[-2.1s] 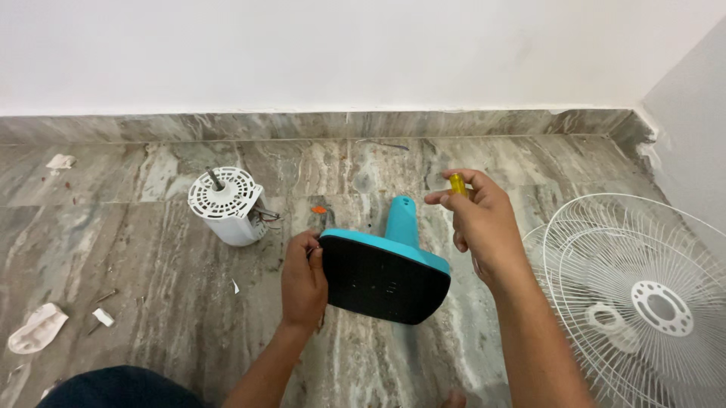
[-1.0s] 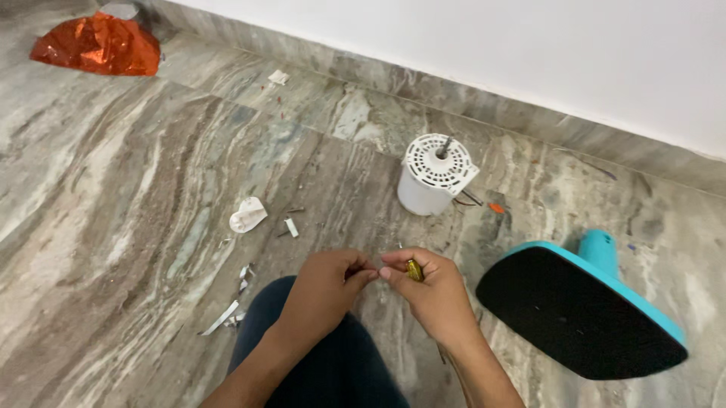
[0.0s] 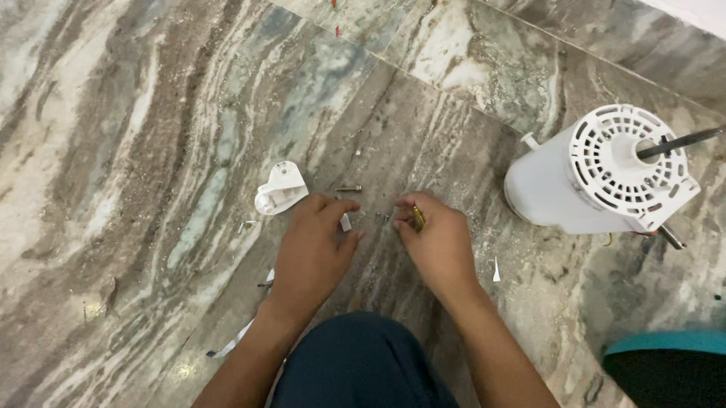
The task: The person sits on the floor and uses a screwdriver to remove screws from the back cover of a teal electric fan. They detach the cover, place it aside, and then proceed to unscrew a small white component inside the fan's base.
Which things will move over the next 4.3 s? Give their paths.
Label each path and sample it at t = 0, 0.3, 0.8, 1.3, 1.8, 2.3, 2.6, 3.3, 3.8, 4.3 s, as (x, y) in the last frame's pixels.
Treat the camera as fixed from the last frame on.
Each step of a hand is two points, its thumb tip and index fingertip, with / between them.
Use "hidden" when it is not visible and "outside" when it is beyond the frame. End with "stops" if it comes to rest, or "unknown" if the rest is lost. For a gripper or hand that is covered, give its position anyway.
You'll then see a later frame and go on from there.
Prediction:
yellow-handled screwdriver: (419, 218) (414, 214) (568, 290) outside outside outside outside outside outside outside
black fan base cover: (678, 383) (678, 383) (678, 383) (678, 383) (678, 383) (701, 380) (692, 376) (698, 370) (693, 380) (694, 378)
teal fan base: (678, 343) (678, 343) (678, 343) (678, 343) (678, 343) outside outside outside outside outside
left hand: (358, 237)/(355, 209) (353, 229)/(352, 207) (424, 271)/(420, 247) outside outside (631, 400)/(635, 331) (632, 396)/(630, 323) (630, 389)/(629, 330) (639, 392)/(629, 319) (649, 399)/(647, 329)
right hand: (399, 223)/(399, 201) (396, 218)/(396, 198) (545, 274)/(534, 251) outside outside outside outside outside outside outside

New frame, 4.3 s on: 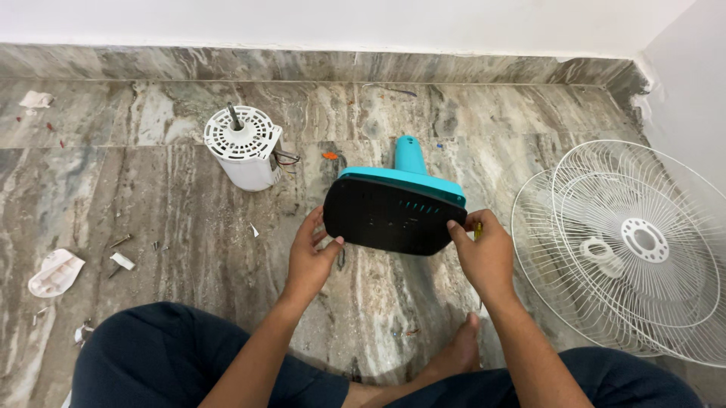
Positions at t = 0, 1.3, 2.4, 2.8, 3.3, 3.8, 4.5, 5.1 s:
yellow-handled screwdriver: (478, 232) (719, 238) hidden hidden (627, 237) (441, 242) (452, 225) (456, 179)
black fan base cover: (394, 216) (584, 190) (643, 218) (648, 228) (632, 229) stops
teal fan base: (403, 179) (403, 179) (403, 179) (403, 179) (403, 179) (403, 179) (398, 204) (391, 164)
small white capacitor: hidden hidden (409, 217) (409, 217) (409, 217) (409, 217) (410, 221) (418, 178)
left hand: (341, 240)/(322, 206) (495, 206)/(491, 175) (631, 230)/(629, 207) (597, 213)/(600, 202) (382, 244)/(381, 235) (307, 236)/(309, 227) (333, 247)/(340, 215) (327, 179)/(319, 146)
right hand: (451, 223)/(467, 224) (700, 208)/(714, 199) (664, 266)/(667, 262) (713, 282)/outside (678, 180)/(670, 173) (426, 207)/(417, 200) (432, 225)/(437, 208) (437, 191)/(440, 165)

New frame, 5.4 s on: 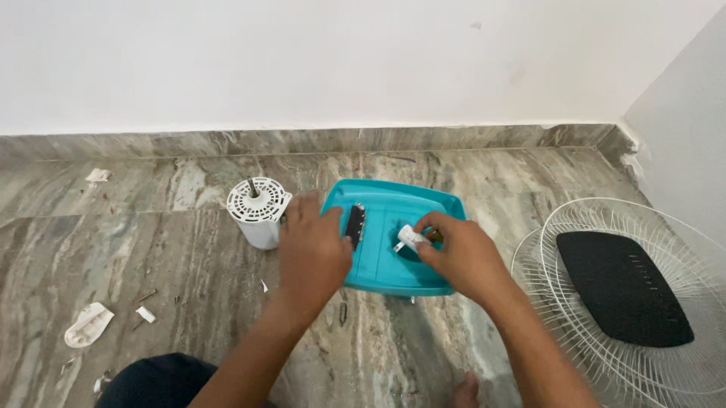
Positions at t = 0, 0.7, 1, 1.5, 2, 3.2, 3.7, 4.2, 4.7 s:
yellow-handled screwdriver: (434, 236) (496, 204) (472, 214) (479, 216) (471, 211) (469, 218) (472, 216) (459, 209) (460, 207)
teal fan base: (392, 236) (411, 232) (429, 237) (422, 234) (427, 236) (425, 237) stops
small white capacitor: (412, 238) (430, 238) (443, 242) (447, 248) (452, 248) (450, 251) (450, 251) (439, 250) (444, 248)
left hand: (341, 241)/(336, 212) (416, 247)/(410, 241) (432, 250)/(430, 241) (427, 245)/(428, 242) (433, 244)/(435, 242) (428, 252)/(429, 247) (429, 253)/(428, 247) stops
right hand: (418, 248)/(420, 232) (500, 184)/(517, 156) (465, 200)/(475, 192) (481, 201)/(493, 194) (472, 204)/(492, 166) (471, 208)/(485, 184) (476, 205)/(491, 176) (448, 214)/(473, 175) (455, 211)/(479, 173)

